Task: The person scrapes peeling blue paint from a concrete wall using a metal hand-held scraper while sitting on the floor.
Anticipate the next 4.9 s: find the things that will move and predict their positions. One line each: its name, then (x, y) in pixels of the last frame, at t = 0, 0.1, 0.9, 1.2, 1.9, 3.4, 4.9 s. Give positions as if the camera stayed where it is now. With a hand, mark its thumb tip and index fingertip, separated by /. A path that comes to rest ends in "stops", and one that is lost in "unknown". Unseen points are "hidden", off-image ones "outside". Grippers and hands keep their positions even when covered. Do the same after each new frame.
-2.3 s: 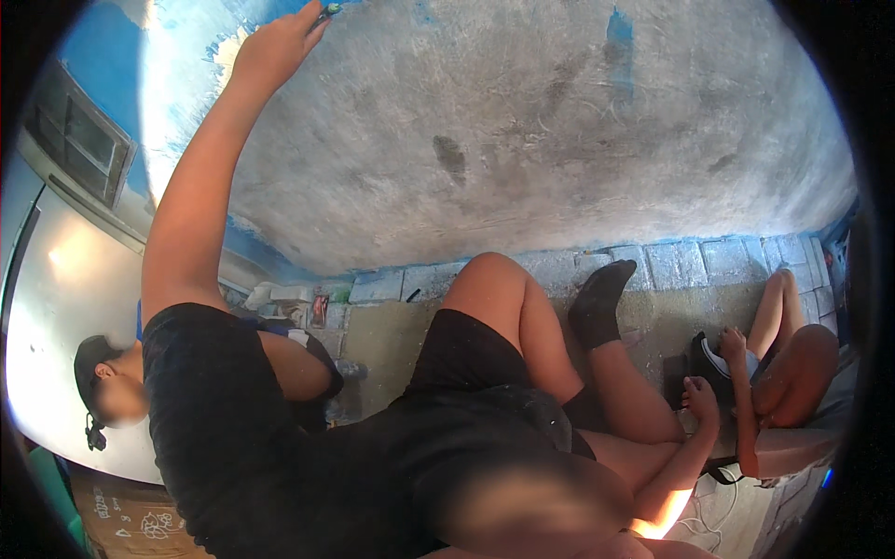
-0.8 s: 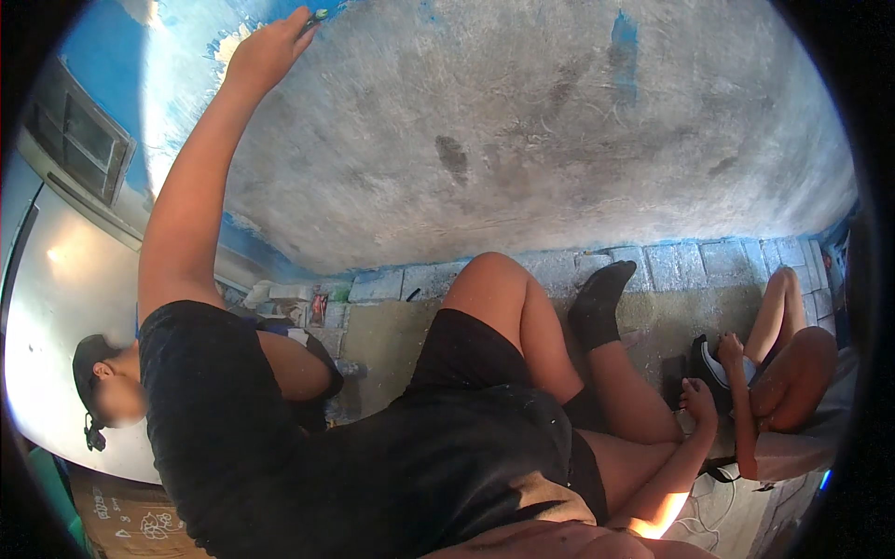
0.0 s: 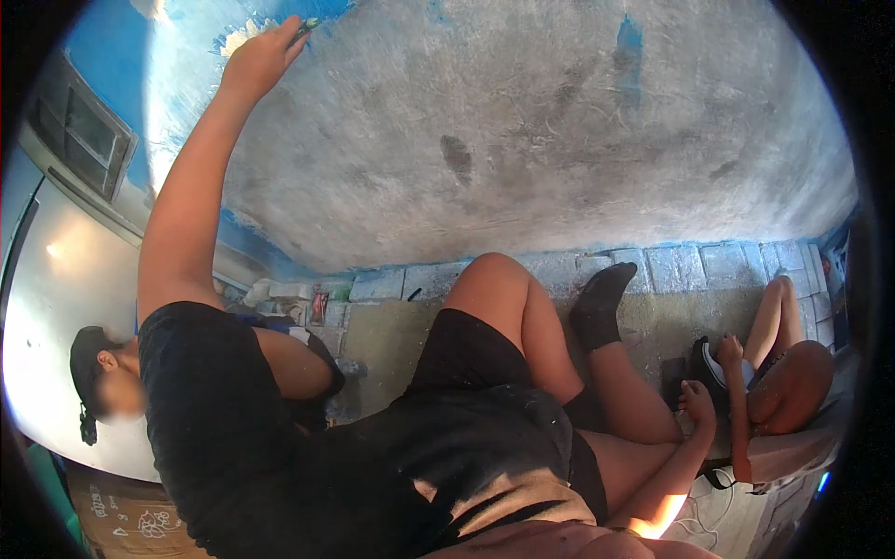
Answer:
metal scraper with green and black handle: (305, 28) (300, 31) (268, 55) (259, 61) (225, 70) (586, 237) (440, 27)
left hand: (304, 36)/(292, 28) (299, 40)/(287, 32) (267, 62)/(259, 57) (258, 71)/(250, 64) (222, 83)/(216, 73) (556, 289)/(563, 284) (568, 330)/(564, 322)
right hand: (684, 382)/(683, 385) (683, 383)/(683, 385) (684, 381)/(684, 385) (684, 381)/(683, 387) (682, 378)/(682, 384) (579, 265)/(585, 220) (443, 49)/(451, 18)

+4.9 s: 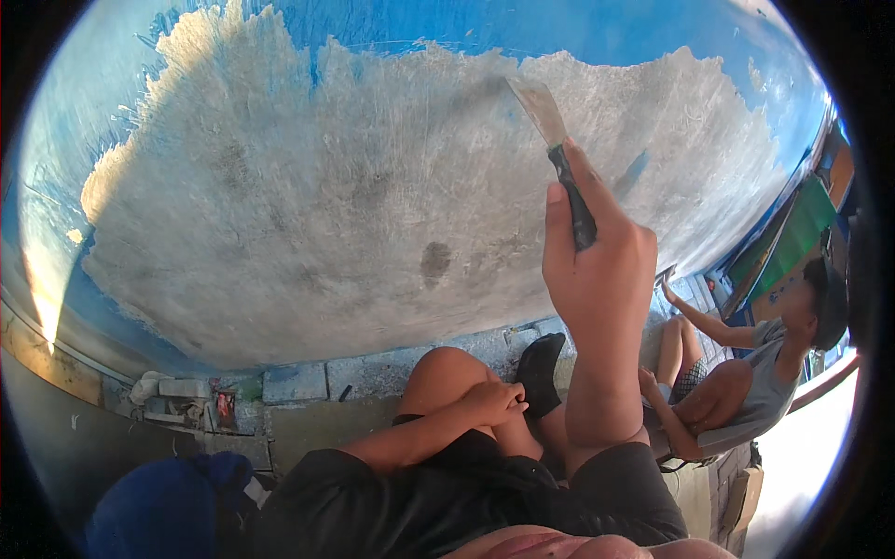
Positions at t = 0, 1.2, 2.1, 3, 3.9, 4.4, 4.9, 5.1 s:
metal scraper with green and black handle: (557, 151) (620, 103) (620, 99) (618, 101) (610, 99) (602, 102) (613, 106) (591, 101)
right hand: (560, 185)/(570, 144) (637, 119)/(634, 91) (634, 115)/(632, 93) (636, 115)/(631, 87) (627, 118)/(623, 93) (625, 118)/(619, 94) (628, 121)/(621, 93) (616, 117)/(610, 88)

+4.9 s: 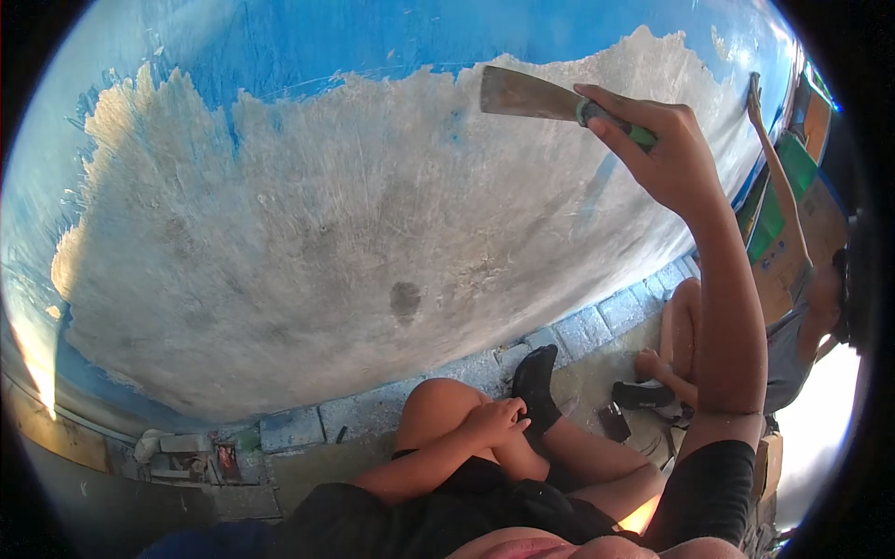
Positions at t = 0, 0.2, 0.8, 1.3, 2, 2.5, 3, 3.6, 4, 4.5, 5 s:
metal scraper with green and black handle: (569, 106) (543, 105) (542, 108) (544, 287) (553, 417) (557, 426) (553, 429) (539, 437) stops
left hand: (527, 422)/(519, 412) (527, 421)/(518, 411) (526, 421)/(519, 410) (519, 424)/(512, 413) (481, 435)/(483, 413) (413, 408)/(399, 397) (387, 421)/(383, 415) (430, 447)/(420, 428) (435, 444)/(423, 425) (428, 446)/(414, 425) (434, 449)/(424, 426)
right hand: (588, 121)/(576, 90) (574, 119)/(563, 86) (576, 124)/(562, 88) (555, 303)/(557, 289) (557, 436)/(561, 415) (566, 442)/(564, 422) (562, 445)/(559, 426) (551, 453)/(547, 433) stops

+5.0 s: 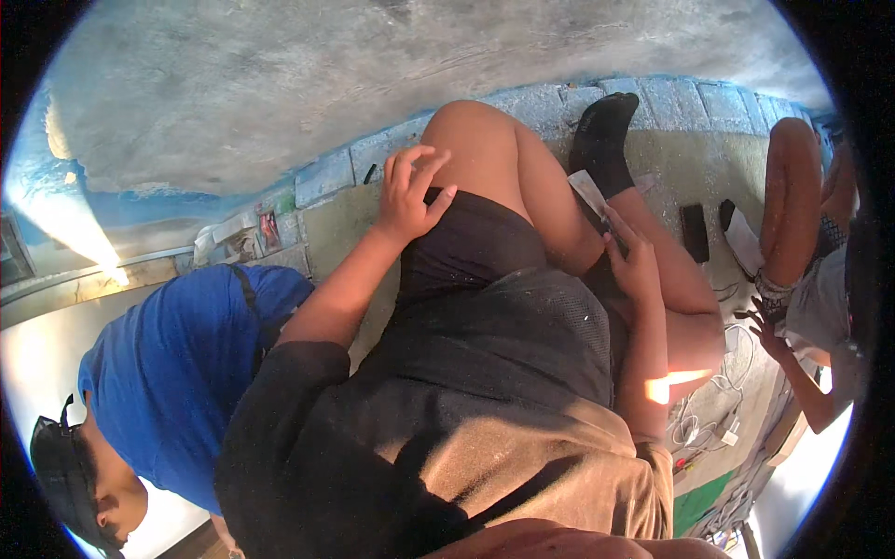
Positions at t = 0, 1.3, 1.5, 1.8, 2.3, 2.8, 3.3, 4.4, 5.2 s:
metal scraper with green and black handle: (598, 208) (590, 220) (589, 211) (594, 216) (593, 212) (587, 207) (587, 206) (605, 175) hidden
left hand: (454, 186)/(443, 156) (476, 195)/(468, 165) (472, 175)/(464, 163) (471, 173)/(462, 167) (479, 169)/(468, 166) (475, 167)/(466, 165) (472, 167)/(465, 165) (386, 235)/(378, 243) (396, 241)/(379, 241)
right hand: (609, 236)/(608, 210) (595, 243)/(602, 215) (595, 240)/(600, 215) (599, 241)/(604, 212) (599, 240)/(603, 214) (592, 234)/(597, 207) (590, 233)/(595, 208) (604, 199)/(603, 172) unknown

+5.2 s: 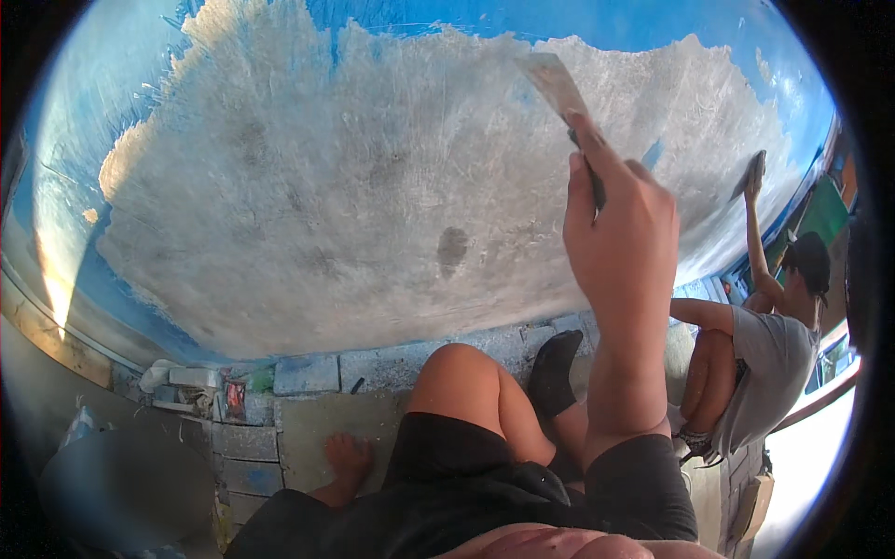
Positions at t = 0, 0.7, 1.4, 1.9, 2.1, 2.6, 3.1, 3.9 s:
metal scraper with green and black handle: (573, 122) (576, 109) (581, 104) (577, 116) (577, 114) (578, 102) (593, 115) (583, 119)
right hand: (583, 158)/(578, 118) (583, 149)/(577, 109) (590, 151)/(587, 110) (587, 154)/(584, 114) (586, 156)/(581, 114) (586, 149)/(581, 110) (608, 154)/(603, 114) (594, 163)/(583, 123)

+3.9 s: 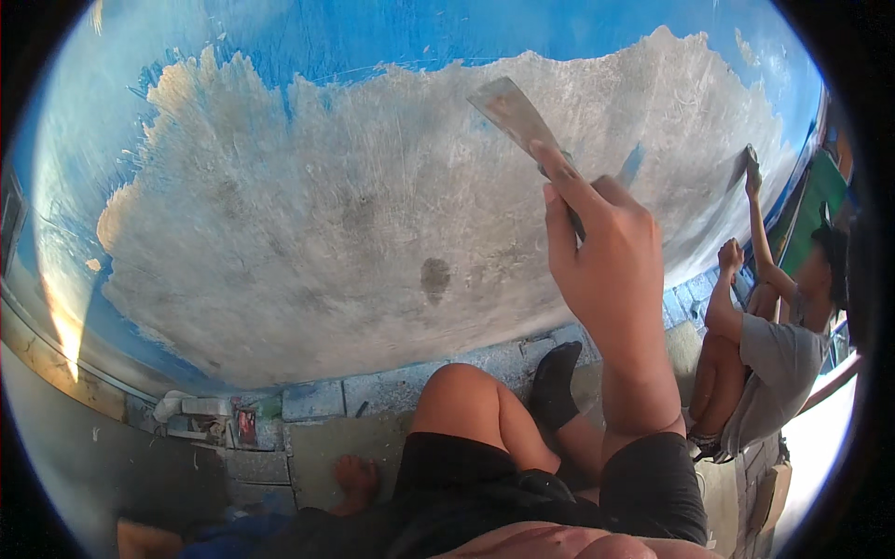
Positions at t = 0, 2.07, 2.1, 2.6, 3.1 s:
right hand: (555, 189)/(541, 148) (559, 175)/(552, 133) (561, 179)/(553, 137) (561, 169)/(551, 127) (553, 180)/(541, 136)

